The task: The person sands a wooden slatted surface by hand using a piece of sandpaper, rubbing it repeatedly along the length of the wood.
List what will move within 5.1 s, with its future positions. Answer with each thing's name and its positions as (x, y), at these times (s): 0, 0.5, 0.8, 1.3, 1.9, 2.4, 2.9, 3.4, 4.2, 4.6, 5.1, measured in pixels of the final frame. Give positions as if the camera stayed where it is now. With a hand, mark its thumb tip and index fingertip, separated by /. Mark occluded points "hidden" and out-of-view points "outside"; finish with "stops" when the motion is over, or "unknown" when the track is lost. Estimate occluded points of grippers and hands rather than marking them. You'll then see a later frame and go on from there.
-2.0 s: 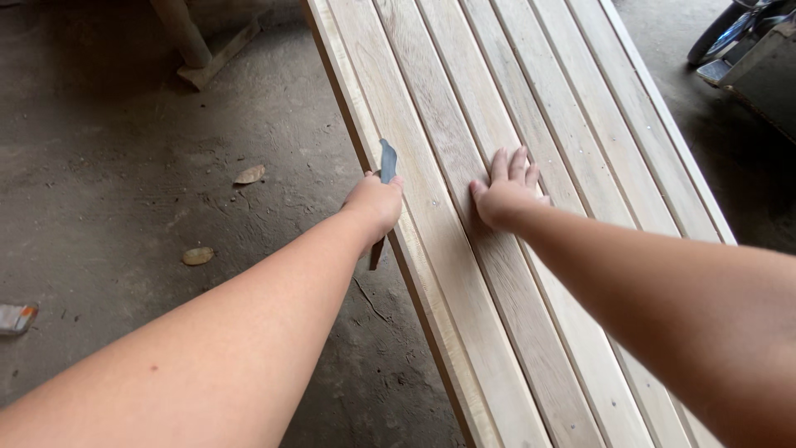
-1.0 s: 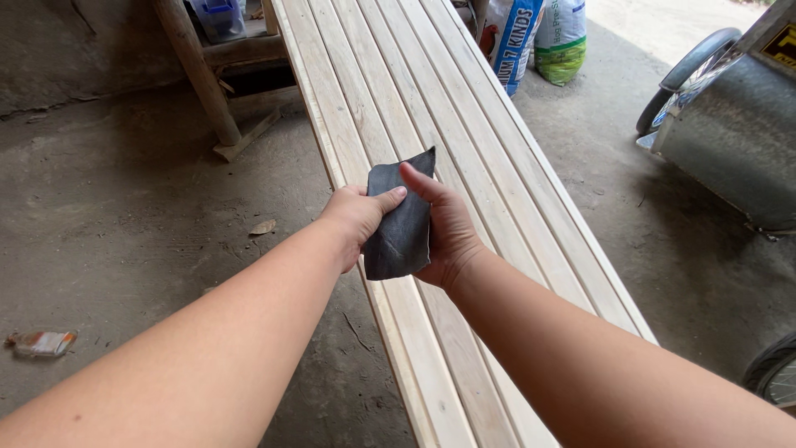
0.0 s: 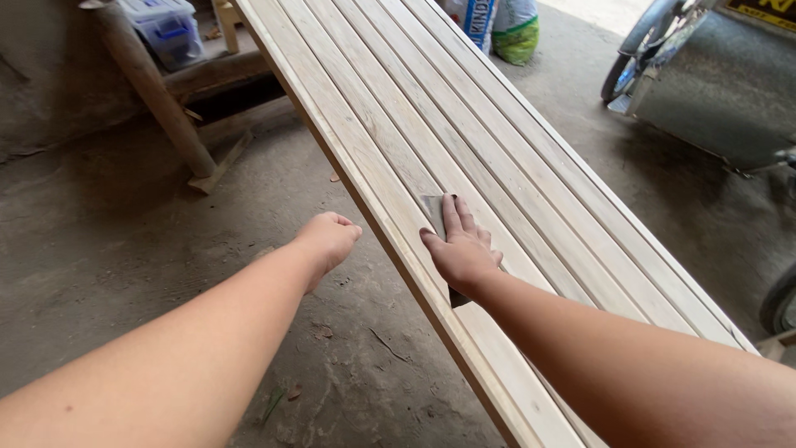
gray sandpaper sheet: (450, 249) (416, 266) (401, 259) (382, 218) (394, 245) (410, 259) (416, 269) (414, 274) (396, 237) (420, 235) (392, 109)
left hand: (358, 232)/(353, 234) (321, 208)/(315, 171) (332, 177)/(325, 137) (335, 139)/(328, 88) (336, 128)/(331, 79) (334, 128)/(329, 80) (333, 126)/(328, 77) stops
right hand: (422, 236)/(447, 198) (380, 271)/(391, 217) (361, 274)/(367, 214) (330, 218)/(340, 163) (341, 249)/(343, 193) (363, 274)/(354, 222) (376, 285)/(355, 232) (360, 290)/(355, 240) (374, 261)/(339, 204) (406, 262)/(367, 206) (354, 123)/(340, 75)

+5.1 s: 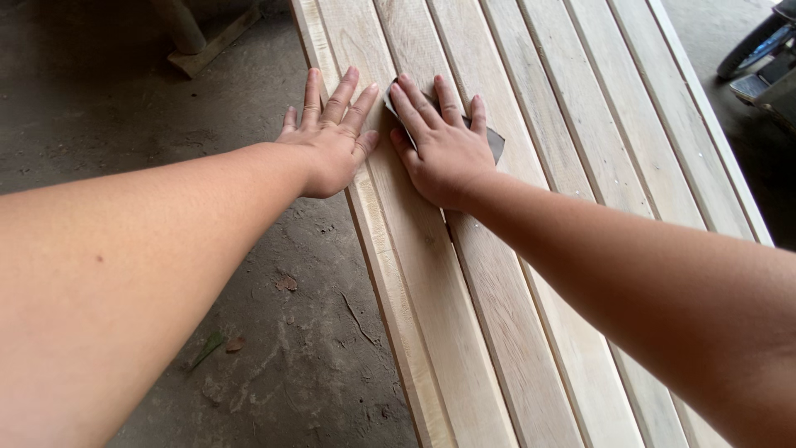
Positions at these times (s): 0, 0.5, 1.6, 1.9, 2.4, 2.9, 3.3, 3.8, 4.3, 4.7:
gray sandpaper sheet: (444, 127) (459, 221) (453, 138) (453, 144) (452, 143) (457, 192) (456, 204) (438, 185) (445, 201) (442, 259)
left hand: (375, 136)/(375, 86) (374, 134)/(374, 85) (385, 170)/(358, 114) (385, 176)/(359, 122) (385, 172)/(360, 119) (386, 183)/(359, 129) (390, 223)/(362, 166) (384, 222)/(362, 165) (382, 249)/(352, 182) (390, 286)/(337, 230)
right hand: (400, 138)/(394, 84) (423, 238)/(405, 182) (406, 151)/(402, 98) (406, 156)/(401, 105) (405, 153)/(402, 100) (420, 215)/(397, 160) (414, 230)/(386, 173) (407, 213)/(376, 159) (407, 224)/(375, 170) (416, 297)/(377, 240)

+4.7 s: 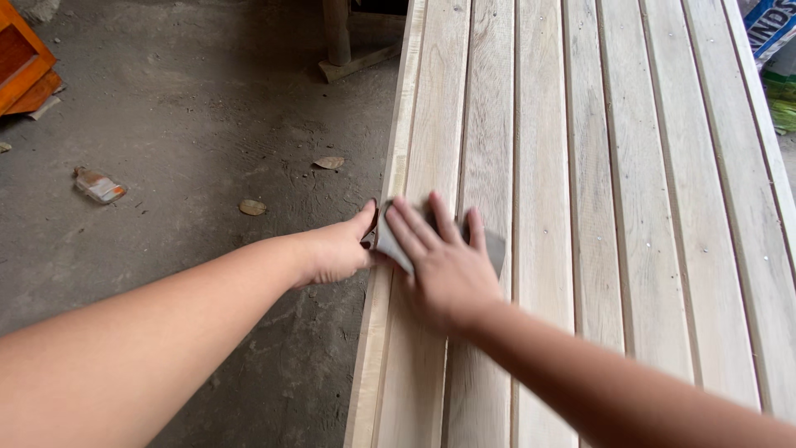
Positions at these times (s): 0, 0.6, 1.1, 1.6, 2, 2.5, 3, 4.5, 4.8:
gray sandpaper sheet: (439, 246) (435, 176) (428, 255) (415, 294) (424, 226) (433, 301) (426, 203) (424, 217) (429, 178)
left hand: (387, 257)/(368, 199) (381, 282)/(365, 202) (335, 251)/(340, 199) (339, 291)/(374, 216) (370, 248)/(393, 190) (369, 323)/(388, 290) (362, 222)/(384, 198) (382, 243)/(391, 205) (386, 205)/(398, 170)
right hand: (404, 270)/(390, 206) (399, 195)/(389, 141) (385, 274)/(370, 213) (370, 312)/(361, 245) (377, 244)/(377, 193) (387, 323)/(382, 255) (387, 227)/(384, 171) (394, 243)/(388, 193) (392, 206)/(398, 157)

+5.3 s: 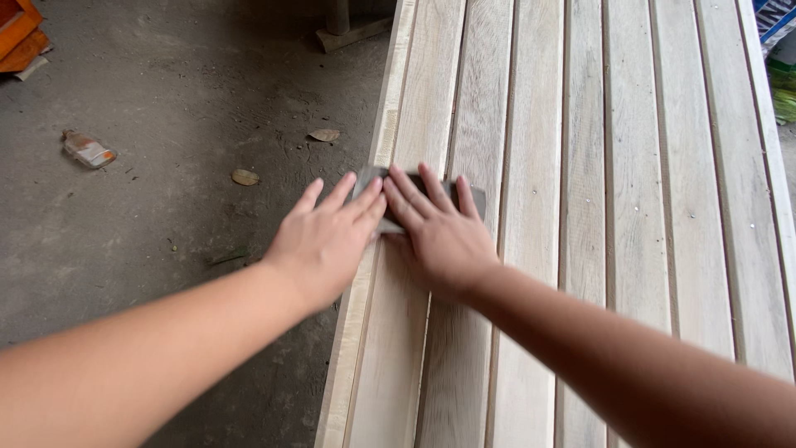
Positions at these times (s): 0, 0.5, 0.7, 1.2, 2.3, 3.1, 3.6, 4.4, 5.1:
gray sandpaper sheet: (415, 205) (413, 211) (401, 291) (414, 169) (400, 276) (410, 263) (416, 121) (411, 131) (398, 235)
left hand: (368, 234)/(381, 192) (373, 238)/(380, 194) (348, 323)/(365, 269) (373, 195)/(384, 157) (349, 305)/(370, 252) (371, 297)/(375, 237) (369, 145)/(384, 98) (376, 146)/(376, 106) (356, 250)/(359, 204)
right hand: (382, 233)/(385, 181) (397, 237)/(381, 182) (403, 320)/(371, 262) (396, 199)/(388, 152) (407, 311)/(377, 252) (396, 298)/(383, 244) (393, 147)/(393, 107) (387, 152)/(384, 112) (398, 261)/(368, 213)

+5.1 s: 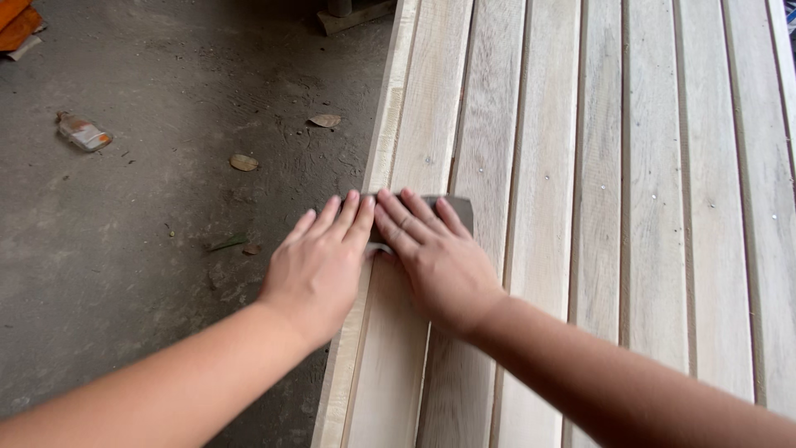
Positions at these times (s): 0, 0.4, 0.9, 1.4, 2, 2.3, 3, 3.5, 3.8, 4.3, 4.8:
gray sandpaper sheet: (404, 224) (421, 101) (405, 235) (419, 112) (432, 151) (429, 102) (420, 104) (398, 242) (411, 168) (412, 170) (415, 135)
left hand: (361, 239)/(363, 191) (378, 123)/(391, 75) (354, 251)/(366, 200) (366, 139)/(392, 89) (391, 163)/(401, 124) (401, 122)/(399, 80) (387, 123)/(383, 80) (364, 263)/(366, 207) (380, 185)/(376, 145) (372, 198)/(379, 152) (383, 153)/(380, 113)
right hand: (403, 251)/(373, 201) (399, 121)/(397, 81) (407, 262)/(377, 211) (400, 139)/(399, 96) (418, 176)/(405, 130) (409, 127)/(406, 87) (397, 127)/(390, 87) (408, 278)/(376, 218) (407, 194)/(385, 147) (417, 206)/(394, 151) (399, 156)/(392, 116)

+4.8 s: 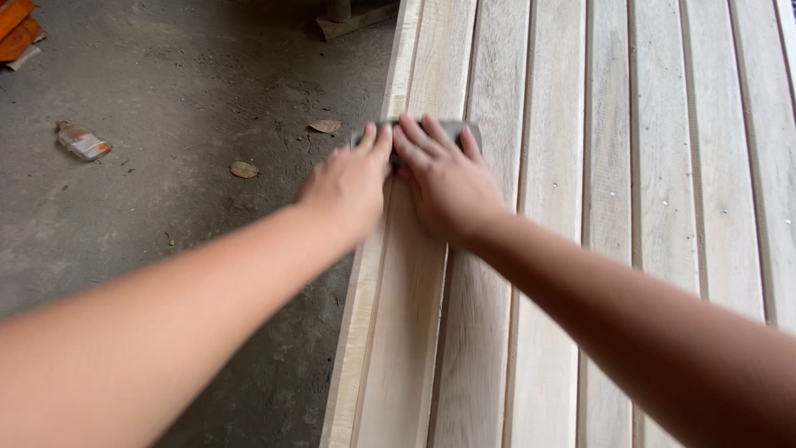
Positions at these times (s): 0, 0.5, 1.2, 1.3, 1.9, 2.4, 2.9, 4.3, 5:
gray sandpaper sheet: (415, 148) (421, 223) (447, 102) (445, 129) (434, 156) (409, 237) (411, 123) (468, 163) (473, 131)
left hand: (384, 167)/(380, 126) (379, 239)/(395, 198) (410, 127)/(425, 82) (398, 159)/(419, 112) (402, 170)/(402, 132) (380, 270)/(371, 218) (383, 141)/(378, 100) (428, 177)/(418, 90) (367, 160)/(375, 206)
right hand: (400, 170)/(392, 129) (428, 260)/(408, 200) (432, 132)/(432, 92) (432, 162)/(428, 117) (409, 183)/(406, 139) (408, 275)/(389, 221) (392, 148)/(386, 109) (433, 182)/(415, 120) (412, 125)/(428, 74)

